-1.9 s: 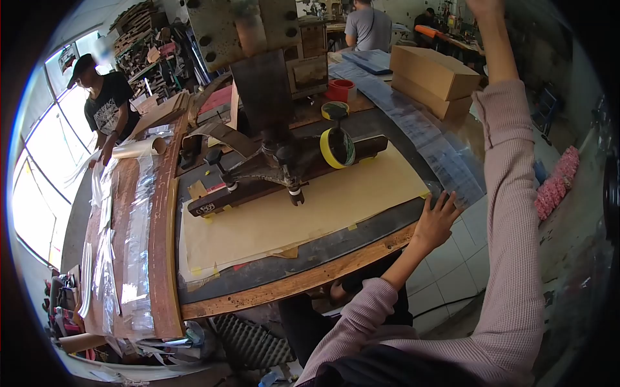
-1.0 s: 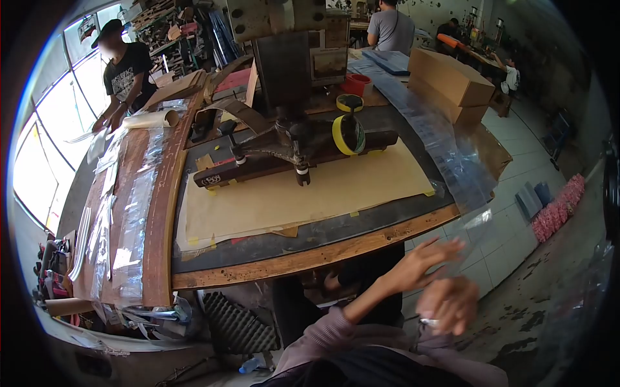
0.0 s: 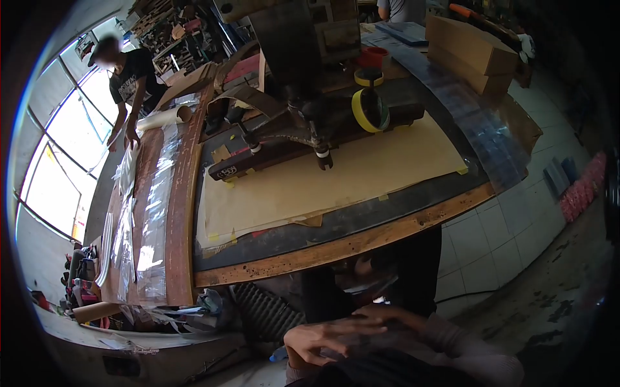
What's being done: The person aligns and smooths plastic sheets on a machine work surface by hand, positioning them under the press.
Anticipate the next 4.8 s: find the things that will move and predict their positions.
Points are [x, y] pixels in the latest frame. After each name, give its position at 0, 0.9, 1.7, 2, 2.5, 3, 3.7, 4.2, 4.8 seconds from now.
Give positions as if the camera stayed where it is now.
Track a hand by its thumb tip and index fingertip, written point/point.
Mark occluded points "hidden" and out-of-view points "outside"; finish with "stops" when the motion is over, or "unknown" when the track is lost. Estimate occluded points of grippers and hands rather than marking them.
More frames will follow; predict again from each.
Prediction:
long clear plastic sheet: [373, 295] [373, 252] [380, 231] [375, 231] [374, 225] [371, 223] [370, 219] [368, 213] [366, 207]
left hand: [336, 362]/[336, 358] [386, 295]/[385, 273] [382, 266]/[355, 232] [379, 267]/[351, 235] [380, 267]/[361, 234] [380, 267]/[367, 239] [378, 265]/[372, 244] [375, 275]/[370, 249] [339, 235]/[338, 231]
right hand: [352, 319]/[349, 315] [402, 237]/[415, 180] [361, 219]/[376, 186] [357, 214]/[372, 179] [357, 205]/[371, 173] [359, 200]/[370, 169] [360, 201]/[371, 169] [359, 201]/[370, 166] [388, 221]/[395, 211]

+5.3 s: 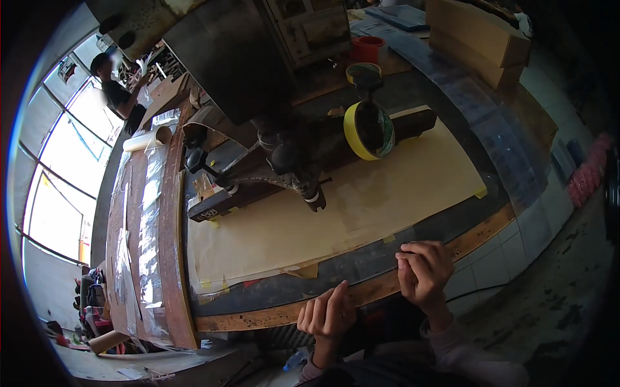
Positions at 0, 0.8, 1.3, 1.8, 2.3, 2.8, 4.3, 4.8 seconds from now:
left hand: [339, 289]/[342, 281] [341, 291]/[341, 284] [341, 291]/[340, 284] [341, 290]/[341, 284] [338, 291]/[342, 283] [338, 291]/[342, 283] [365, 304]/[368, 299] [368, 302]/[371, 297]
right hand: [401, 259]/[403, 258] [401, 260]/[403, 258] [401, 260]/[403, 258] [401, 260]/[404, 259] [401, 259]/[404, 260] [395, 266]/[403, 260] [377, 228]/[374, 209] [369, 211]/[357, 189]

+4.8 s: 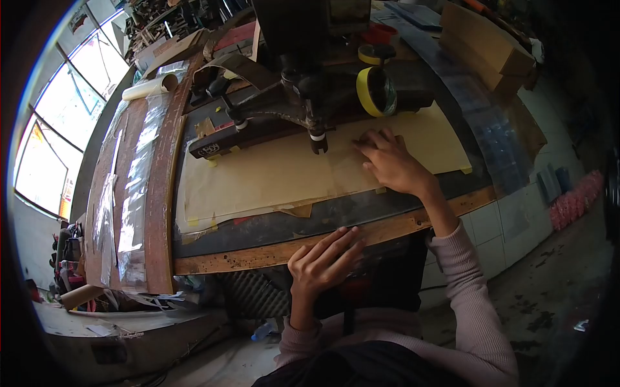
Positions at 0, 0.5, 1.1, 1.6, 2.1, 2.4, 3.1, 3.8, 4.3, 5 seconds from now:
long clear plastic sheet: [366, 203] [365, 207] [368, 198] [369, 190] [364, 192] [366, 202] [371, 189] [373, 192] [376, 197] [376, 196]
left hand: [357, 248]/[361, 242] [353, 248]/[361, 241] [361, 206]/[351, 170] [364, 210]/[350, 171] [353, 216]/[345, 183] [352, 201]/[345, 174] [342, 158]/[338, 136] [343, 157]/[344, 132] [361, 159]/[348, 135] [361, 157]/[349, 133]
right hand: [365, 165]/[356, 144] [372, 174]/[358, 162] [375, 196]/[373, 178] [375, 194]/[388, 169] [376, 191]/[387, 170] [381, 190]/[391, 168] [374, 146]/[381, 128] [373, 146]/[375, 129] [369, 153]/[368, 135] [368, 151]/[368, 132]

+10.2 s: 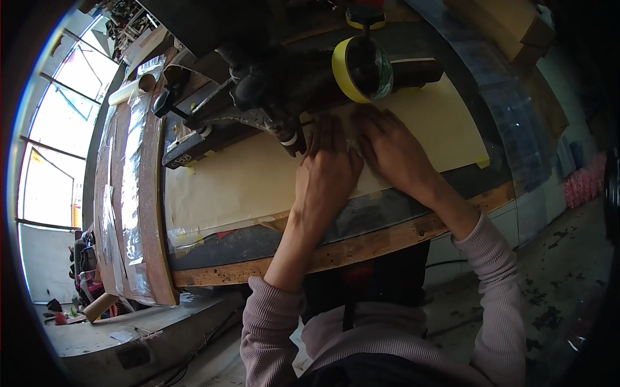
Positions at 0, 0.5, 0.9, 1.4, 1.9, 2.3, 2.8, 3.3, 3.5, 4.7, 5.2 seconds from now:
long clear plastic sheet: [373, 203] [372, 204] [373, 204] [376, 211] [343, 208] [345, 209] [347, 209] [348, 208] [347, 208] [351, 243] [349, 305]
left hand: [350, 151]/[334, 119] [351, 151]/[333, 120] [351, 149]/[333, 119] [356, 191]/[341, 156] [338, 262]/[337, 248] [340, 261]/[342, 249] [346, 264]/[343, 250] [347, 264]/[344, 251] [348, 265]/[343, 250] [338, 254]/[336, 243] [308, 278]/[301, 269]
right hand: [361, 138]/[360, 120] [361, 139]/[359, 118] [361, 140]/[359, 118] [358, 146]/[361, 122] [363, 256]/[369, 229] [369, 256]/[369, 228] [368, 255]/[368, 228] [370, 254]/[369, 229] [370, 254]/[369, 229] [364, 258]/[370, 241] [356, 352]/[364, 340]

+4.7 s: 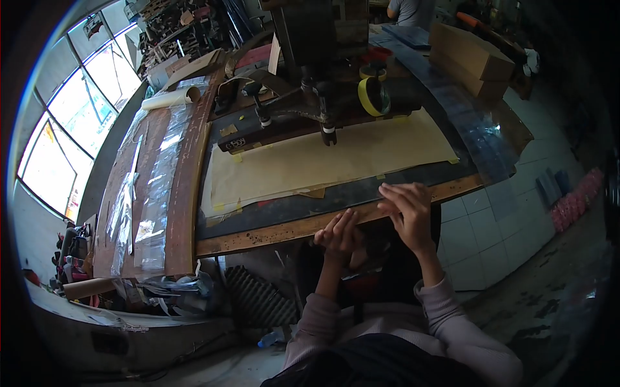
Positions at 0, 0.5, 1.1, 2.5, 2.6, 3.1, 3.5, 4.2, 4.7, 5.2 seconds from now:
long clear plastic sheet: [366, 203] [370, 237] [386, 183] [254, 309] [249, 319] [379, 255] [344, 255] [374, 212] [372, 192] [370, 184]
left hand: [354, 224]/[354, 212] [338, 221]/[334, 211] [361, 172]/[345, 152] [168, 303]/[161, 295] [157, 319]/[150, 313] [210, 287]/[211, 274] [270, 259]/[273, 254] [337, 211]/[343, 197] stops
right hand: [378, 206]/[381, 189] [378, 287]/[384, 272] [402, 202]/[413, 176] [357, 274]/[353, 269] [365, 275]/[363, 271] [508, 191]/[499, 189] [409, 241]/[402, 216] [423, 226]/[407, 214] [416, 211]/[401, 198] [408, 200]/[398, 189]

